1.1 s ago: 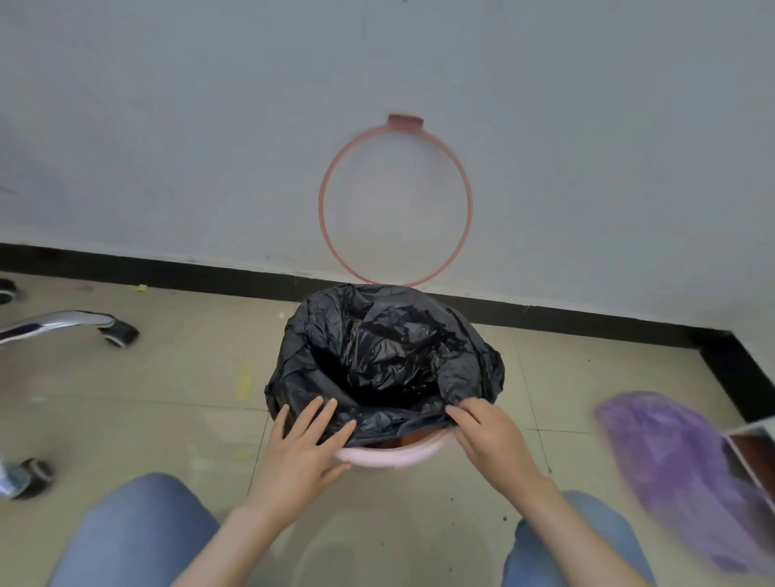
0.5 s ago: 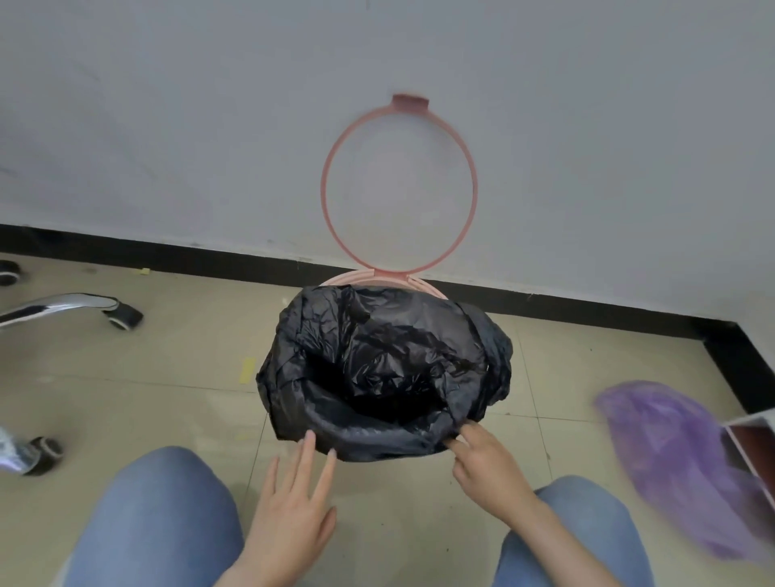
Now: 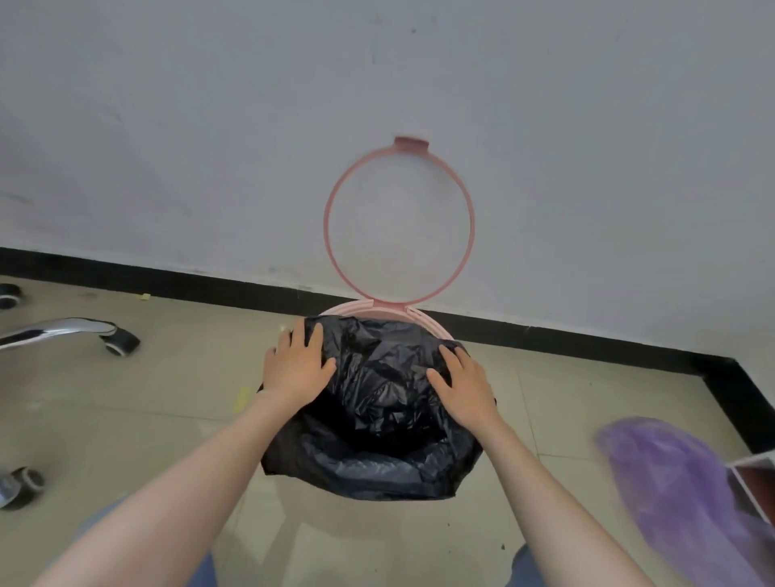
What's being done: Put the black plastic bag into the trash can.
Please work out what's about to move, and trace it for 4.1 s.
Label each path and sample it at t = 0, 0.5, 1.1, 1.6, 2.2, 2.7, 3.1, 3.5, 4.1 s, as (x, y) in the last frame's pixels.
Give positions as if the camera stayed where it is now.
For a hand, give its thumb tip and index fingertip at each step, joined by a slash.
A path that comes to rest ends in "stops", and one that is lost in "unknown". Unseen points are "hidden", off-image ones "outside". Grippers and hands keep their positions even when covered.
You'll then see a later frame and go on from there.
pink trash can retaining ring: (398, 225) (398, 225) (398, 225) (398, 225) (398, 225) (398, 225) (399, 230) (404, 225) (386, 390)
left hand: (334, 353)/(318, 318) (345, 319)/(326, 314) (362, 327)/(348, 301) (367, 352)/(377, 307) (363, 415)/(373, 382) (356, 403)/(357, 366) (315, 377)/(294, 335) (318, 372)/(297, 337) (315, 400)/(305, 348)
right hand: (428, 367)/(440, 343) (438, 328)/(436, 330) (437, 321)/(439, 314) (399, 374)/(393, 342) (404, 395)/(393, 373) (381, 407)/(385, 402) (442, 267)/(461, 260) (513, 250)/(460, 257) (394, 542)/(398, 475)

